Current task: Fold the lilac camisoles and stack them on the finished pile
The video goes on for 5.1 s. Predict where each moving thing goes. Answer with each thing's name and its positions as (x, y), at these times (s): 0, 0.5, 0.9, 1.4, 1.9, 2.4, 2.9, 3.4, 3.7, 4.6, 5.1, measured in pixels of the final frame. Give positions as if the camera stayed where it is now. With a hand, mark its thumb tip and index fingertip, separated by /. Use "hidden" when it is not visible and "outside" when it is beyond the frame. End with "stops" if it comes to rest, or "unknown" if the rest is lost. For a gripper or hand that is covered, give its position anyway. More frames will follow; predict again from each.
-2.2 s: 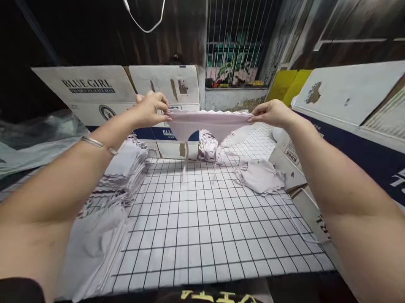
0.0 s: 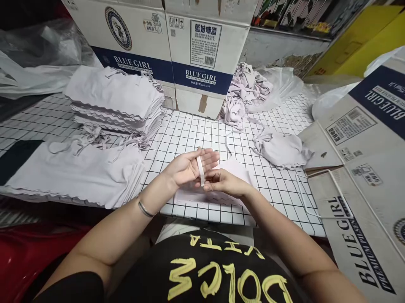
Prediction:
lilac camisole: (218, 187) (213, 185) (215, 185) (214, 187) (212, 187) (211, 189) (211, 188) (210, 187) (210, 187) (209, 188) (211, 182)
left hand: (203, 150)/(213, 150) (206, 172)/(201, 169) (205, 171)/(202, 170) (206, 171)/(204, 173) (207, 171)/(203, 174) (207, 171)/(202, 174) (206, 171)/(202, 174) (207, 170)/(199, 175) (207, 170)/(202, 174) (206, 171)/(202, 174) (195, 185)/(184, 180)
right hand: (205, 190)/(197, 183) (216, 158)/(216, 156) (216, 160)/(215, 156) (207, 165)/(212, 157) (204, 167)/(211, 160) (204, 170)/(213, 162) (203, 168)/(210, 160) (202, 168)/(210, 160) (203, 168)/(212, 160) (205, 171)/(209, 164) (190, 139)/(197, 141)

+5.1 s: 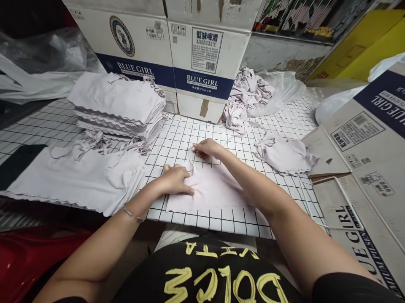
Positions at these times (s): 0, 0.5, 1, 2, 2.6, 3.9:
lilac camisole: (212, 188) (204, 187) (207, 184) (217, 185) (213, 182) (208, 185)
left hand: (195, 191)/(184, 185) (235, 234)/(244, 203) (240, 157)/(247, 176) (235, 151)/(241, 157) (223, 173)/(221, 174) (224, 172)/(221, 177)
right hand: (191, 143)/(198, 146) (230, 158)/(233, 157) (236, 143)/(235, 142) (259, 214)/(255, 223) (243, 144)/(243, 143) (223, 169)/(228, 171)

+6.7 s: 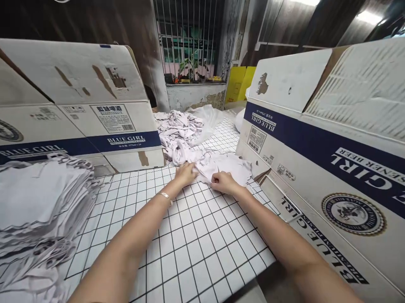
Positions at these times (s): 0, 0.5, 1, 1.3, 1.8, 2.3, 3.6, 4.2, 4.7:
lilac camisole: (220, 166) (214, 184) (227, 151) (211, 166) (175, 225) (179, 226) (192, 234) (187, 241) (188, 247)
left hand: (195, 173)/(195, 173) (214, 194)/(205, 181) (218, 167)/(215, 162) (178, 175)/(177, 167) (160, 221)/(151, 231) (174, 213)/(171, 215) (183, 233)/(186, 226) (183, 220)/(186, 220) (170, 237)/(168, 233)
right hand: (213, 185)/(214, 186) (218, 174)/(225, 171) (221, 110)/(222, 101) (236, 134)/(239, 124) (191, 206)/(197, 201) (186, 191)/(187, 190) (216, 207)/(217, 204) (196, 220)/(190, 213) (217, 228)/(216, 216)

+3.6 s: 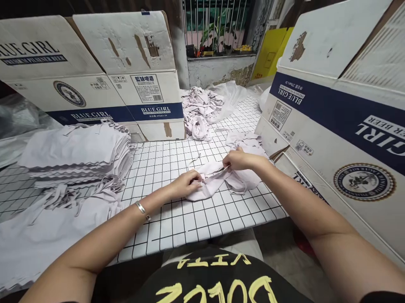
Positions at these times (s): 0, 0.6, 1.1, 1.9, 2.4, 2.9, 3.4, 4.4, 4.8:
lilac camisole: (209, 180) (205, 181) (207, 178) (170, 151) (176, 142) (184, 160) (187, 205) (189, 206) (187, 209)
left hand: (201, 185)/(203, 181) (201, 175)/(203, 177) (193, 181)/(190, 180) (171, 128)/(165, 133) (134, 131)/(130, 135) (135, 168)/(143, 171) (157, 189)/(158, 193) (176, 170)/(186, 161) (172, 169)/(176, 145)
right hand: (230, 172)/(231, 169) (212, 178)/(207, 172) (229, 181)/(229, 175) (192, 131)/(183, 117) (210, 128)/(213, 125) (229, 158)/(227, 159) (209, 226)/(202, 206) (188, 170)/(182, 174) (177, 182)/(172, 177)

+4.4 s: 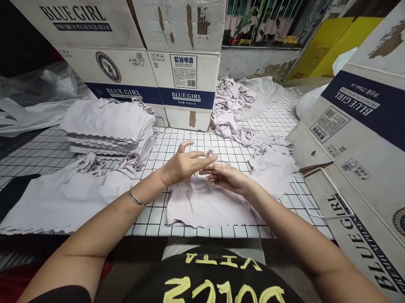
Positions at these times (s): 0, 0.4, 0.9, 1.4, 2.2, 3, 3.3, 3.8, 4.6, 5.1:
lilac camisole: (209, 204) (207, 206) (205, 205) (208, 206) (200, 206) (200, 206) (200, 206) (200, 206) (199, 204) (209, 203)
left hand: (200, 164)/(213, 157) (197, 161)/(206, 138) (199, 160)/(202, 138) (193, 196)/(188, 195) (189, 193)/(189, 196) (187, 193)/(186, 197) (188, 195)/(188, 198) (188, 195)/(187, 198) (186, 208)/(183, 193) (215, 239)/(221, 216)
right hand: (213, 166)/(205, 169) (202, 176)/(195, 170) (196, 185)/(196, 186) (203, 179)/(205, 179) (186, 187)/(191, 186) (190, 189)/(193, 190) (186, 188)/(190, 189) (186, 190)/(190, 191) (204, 189)/(203, 182) (212, 164)/(214, 164)

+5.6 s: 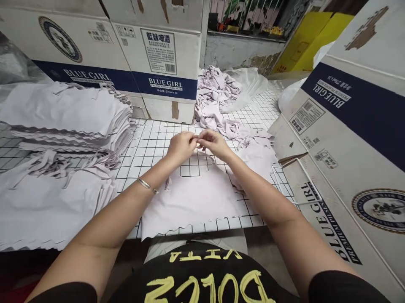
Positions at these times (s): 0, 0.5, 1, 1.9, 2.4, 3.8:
lilac camisole: (191, 200) (193, 202) (195, 201) (193, 206) (192, 206) (194, 208)
left hand: (197, 141)/(196, 144) (226, 155)/(228, 148) (216, 160)/(213, 158) (205, 190)/(202, 192) (205, 189)/(202, 191) (207, 191)/(204, 195)
right hand: (198, 142)/(201, 141) (235, 151)/(237, 144) (234, 171)/(236, 173) (207, 183)/(208, 180) (207, 187)/(211, 185) (209, 189)/(210, 189)

